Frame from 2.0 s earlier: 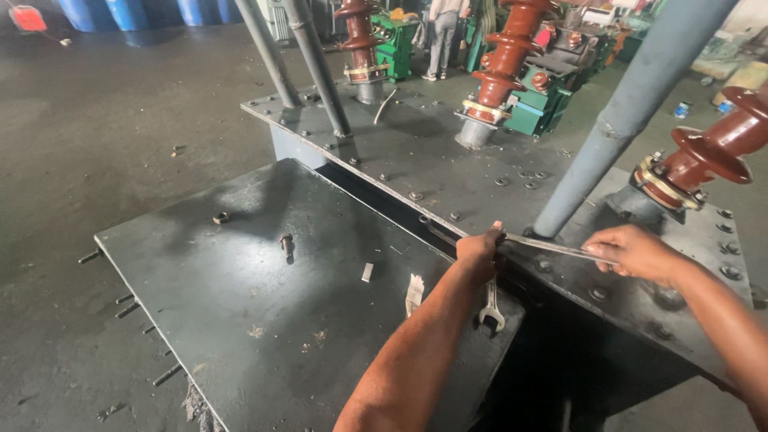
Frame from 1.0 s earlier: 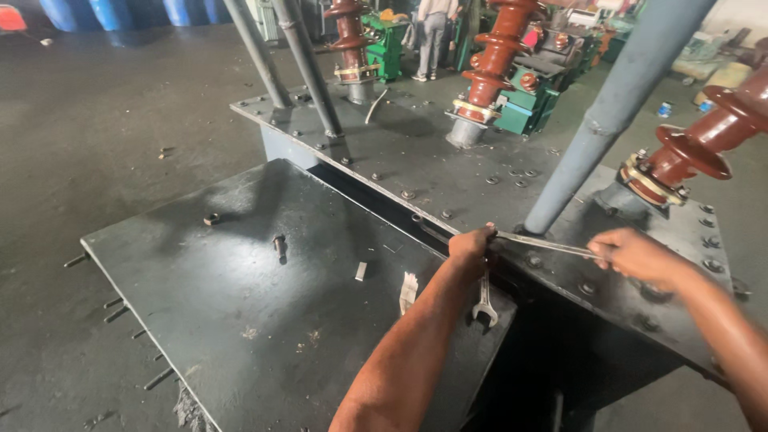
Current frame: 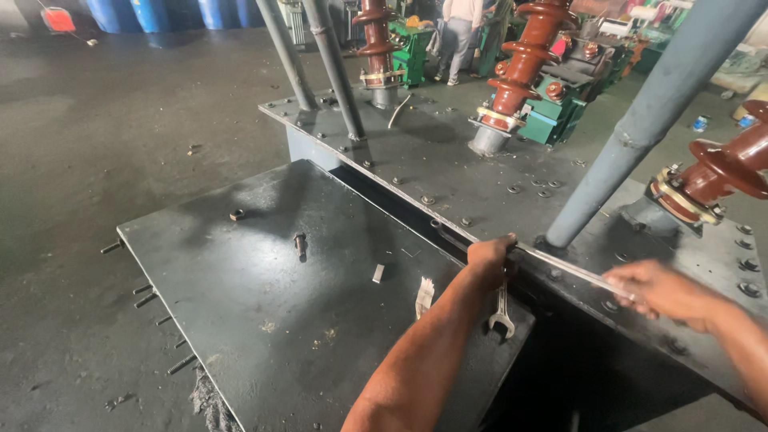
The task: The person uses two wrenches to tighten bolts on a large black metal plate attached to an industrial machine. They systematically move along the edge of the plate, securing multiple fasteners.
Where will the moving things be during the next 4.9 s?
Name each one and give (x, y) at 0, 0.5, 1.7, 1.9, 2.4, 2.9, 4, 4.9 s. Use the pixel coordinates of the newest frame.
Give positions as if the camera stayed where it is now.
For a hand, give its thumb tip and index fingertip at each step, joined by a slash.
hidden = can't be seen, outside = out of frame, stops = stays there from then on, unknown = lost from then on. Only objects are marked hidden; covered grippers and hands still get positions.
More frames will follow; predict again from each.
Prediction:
silver combination wrench: (572, 269) (519, 281) (560, 262) (572, 256) (551, 275) (558, 264) (521, 280) (560, 249)
right hand: (610, 282)/(602, 279) (518, 292)/(515, 300) (588, 279)/(587, 272) (601, 257)/(608, 263) (564, 295)/(570, 299) (579, 272)/(594, 284) (530, 310)/(530, 323) (589, 255)/(613, 268)

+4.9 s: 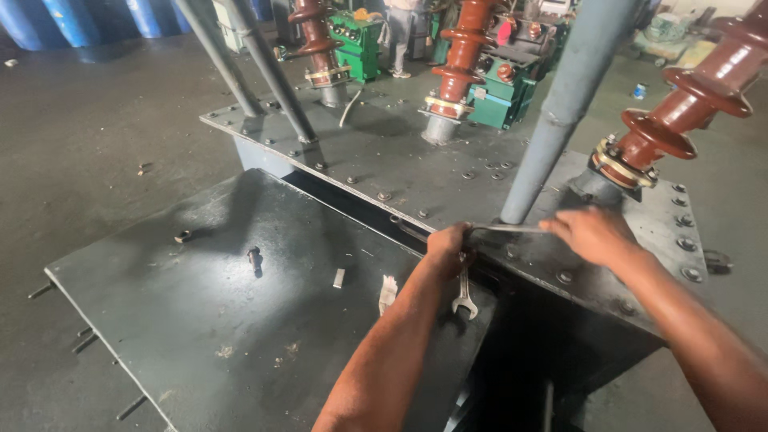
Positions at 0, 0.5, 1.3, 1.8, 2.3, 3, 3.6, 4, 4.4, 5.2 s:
silver combination wrench: (516, 228) (490, 259) (485, 265) (523, 228) (514, 255) (541, 228) (499, 265) (534, 237) (541, 239) (535, 232)
right hand: (542, 230)/(566, 240) (502, 291)/(511, 289) (487, 298)/(506, 305) (557, 230)/(562, 235) (523, 272)/(538, 274) (566, 219)/(573, 230) (514, 287)/(506, 293) (570, 239)/(568, 249) (552, 234)/(550, 245) (561, 230)/(558, 237)

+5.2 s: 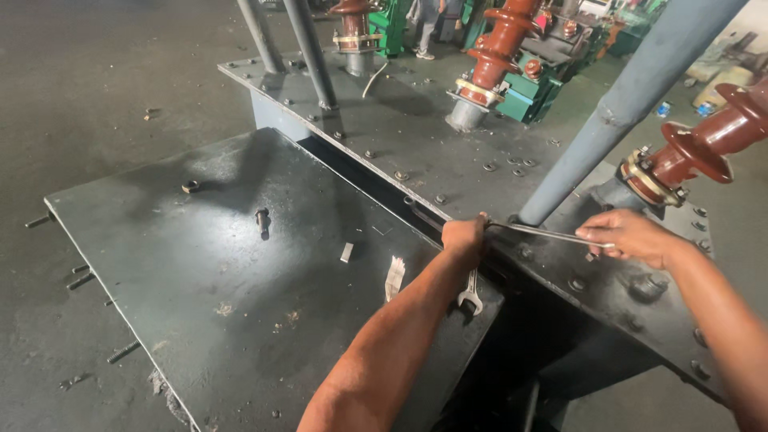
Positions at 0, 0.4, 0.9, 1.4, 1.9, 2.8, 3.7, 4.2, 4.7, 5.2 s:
silver combination wrench: (550, 235) (547, 248) (507, 263) (552, 227) (518, 239) (498, 252) (512, 235) (502, 258) (513, 230) (510, 245)
silver wrench with wide open jaw: (473, 278) (473, 278) (469, 278) (470, 275) (460, 276) (439, 273) (447, 280) (455, 276) (452, 283) (444, 280)
left hand: (486, 212)/(484, 227) (485, 210)/(482, 226) (484, 213)/(483, 228) (485, 213)/(483, 225) (482, 237)/(478, 225) (467, 254)/(473, 216) (475, 213)/(472, 224) (471, 212)/(471, 225) (472, 213)/(470, 234) (468, 211)/(455, 234)
right hand: (578, 237)/(572, 244) (567, 252)/(555, 264) (512, 276)/(510, 279) (580, 229)/(571, 235) (539, 250)/(556, 260) (503, 267)/(509, 278) (532, 241)/(548, 252) (508, 272)/(525, 296) (537, 236)/(558, 244) (538, 253)/(547, 267)

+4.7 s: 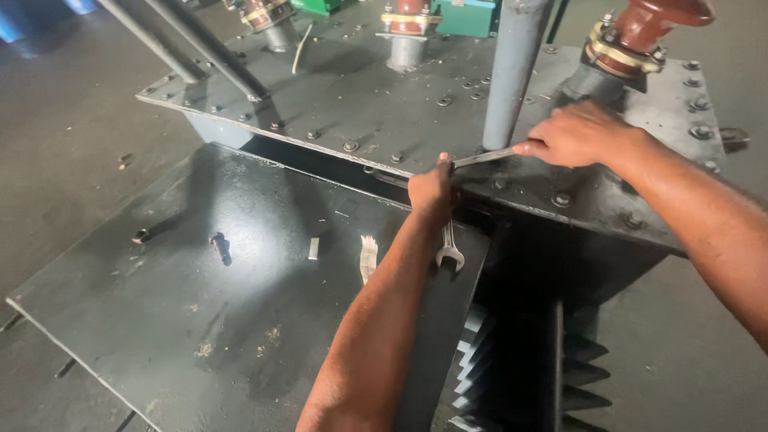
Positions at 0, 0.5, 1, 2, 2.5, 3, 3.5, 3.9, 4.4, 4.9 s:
silver combination wrench: (492, 156) (492, 173) (488, 181) (492, 158) (490, 158) (488, 176) (518, 153) (655, 285) (631, 334) (623, 248)
silver wrench with wide open jaw: (448, 232) (440, 230) (442, 229) (448, 230) (442, 230) (442, 224) (437, 223) (411, 234) (476, 241) (478, 251)
left hand: (445, 152)/(451, 175) (441, 151)/(437, 179) (440, 148)/(444, 167) (443, 146)/(449, 172) (443, 148)/(444, 171) (445, 157)/(439, 159) (463, 181)/(453, 153) (441, 189)/(459, 192) (469, 186)/(480, 176) (466, 158)/(493, 164)
right hand: (518, 153)/(545, 154) (524, 173)/(539, 183) (515, 190)/(537, 204) (521, 156)/(541, 163) (519, 156)/(539, 161) (511, 189)/(532, 195) (551, 176)/(572, 185) (700, 338)/(680, 351) (669, 370)/(666, 376) (668, 299)/(656, 301)

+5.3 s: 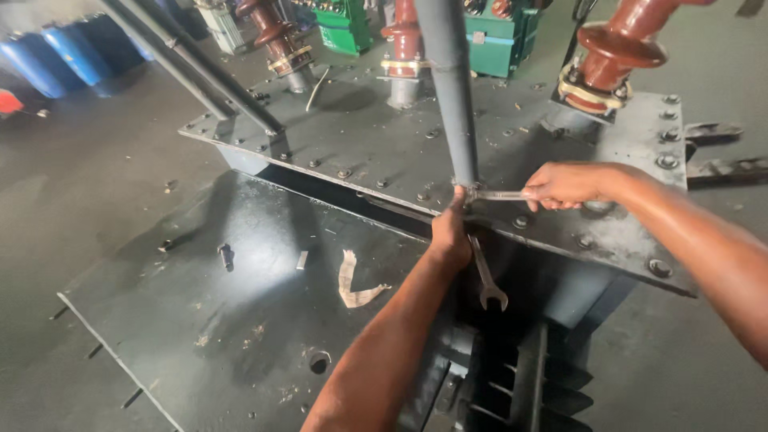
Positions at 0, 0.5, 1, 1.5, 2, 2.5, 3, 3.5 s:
silver combination wrench: (506, 196) (508, 192) (518, 205) (520, 179) (533, 181) (533, 199) (534, 178) (519, 181)
silver wrench with wide open jaw: (484, 271) (493, 273) (505, 267) (507, 264) (506, 265) (507, 265) (512, 263) hidden
left hand: (460, 187)/(474, 193) (477, 196)/(483, 210) (481, 188)/(483, 202) (481, 190)/(483, 204) (483, 187)/(485, 202) (482, 189)/(486, 201) (484, 186)/(485, 201) (485, 179)/(490, 197)
right hand: (527, 195)/(541, 213) (519, 186)/(534, 196) (530, 212)/(539, 210) (522, 169)/(539, 170) (539, 177)/(561, 179) (545, 200)/(557, 202) (535, 173)/(551, 178) (504, 183)/(526, 189)

